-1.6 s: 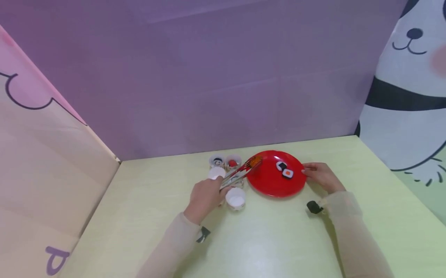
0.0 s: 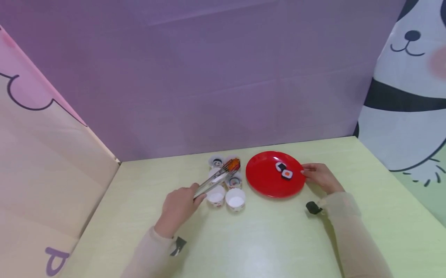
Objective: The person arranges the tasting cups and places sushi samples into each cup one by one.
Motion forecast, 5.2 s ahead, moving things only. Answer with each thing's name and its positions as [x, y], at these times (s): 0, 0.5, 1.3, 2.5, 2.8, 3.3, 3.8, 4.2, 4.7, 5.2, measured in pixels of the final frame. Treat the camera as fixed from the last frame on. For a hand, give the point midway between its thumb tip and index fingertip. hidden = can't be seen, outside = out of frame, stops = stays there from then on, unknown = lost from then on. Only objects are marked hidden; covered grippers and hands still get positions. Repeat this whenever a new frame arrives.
metal tongs: [213, 180] [206, 182] [197, 185] [196, 185] [197, 184] [197, 184] [198, 182] [210, 180] [226, 181] [240, 184]
orange roe-topped sushi: [233, 165] [226, 166] [217, 168] [216, 174] stops
left hand: [203, 194] [196, 196] [188, 198] [187, 199] [187, 198] [187, 197] [191, 195] [201, 194] [216, 193] [231, 193]

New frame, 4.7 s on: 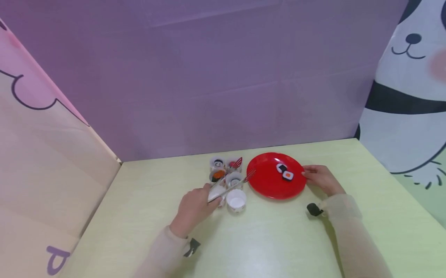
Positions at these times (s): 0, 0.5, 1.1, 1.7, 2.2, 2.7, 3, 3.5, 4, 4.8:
metal tongs: [227, 181] [241, 185] [256, 181] [262, 183] [268, 185] [270, 185] [273, 184] [273, 182] [273, 182] [268, 183]
left hand: [217, 194] [232, 194] [244, 196] [250, 197] [258, 198] stops

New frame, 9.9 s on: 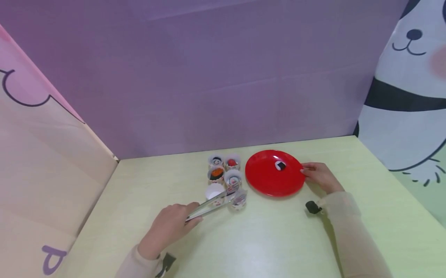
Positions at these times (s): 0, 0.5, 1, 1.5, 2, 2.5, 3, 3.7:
metal tongs: [212, 205] [212, 204] [214, 201] [223, 192] [231, 184] [244, 178] [257, 175] [262, 173]
left hand: [202, 214] [201, 214] [204, 210] [213, 201] [221, 192] [234, 188] [245, 188] [253, 184]

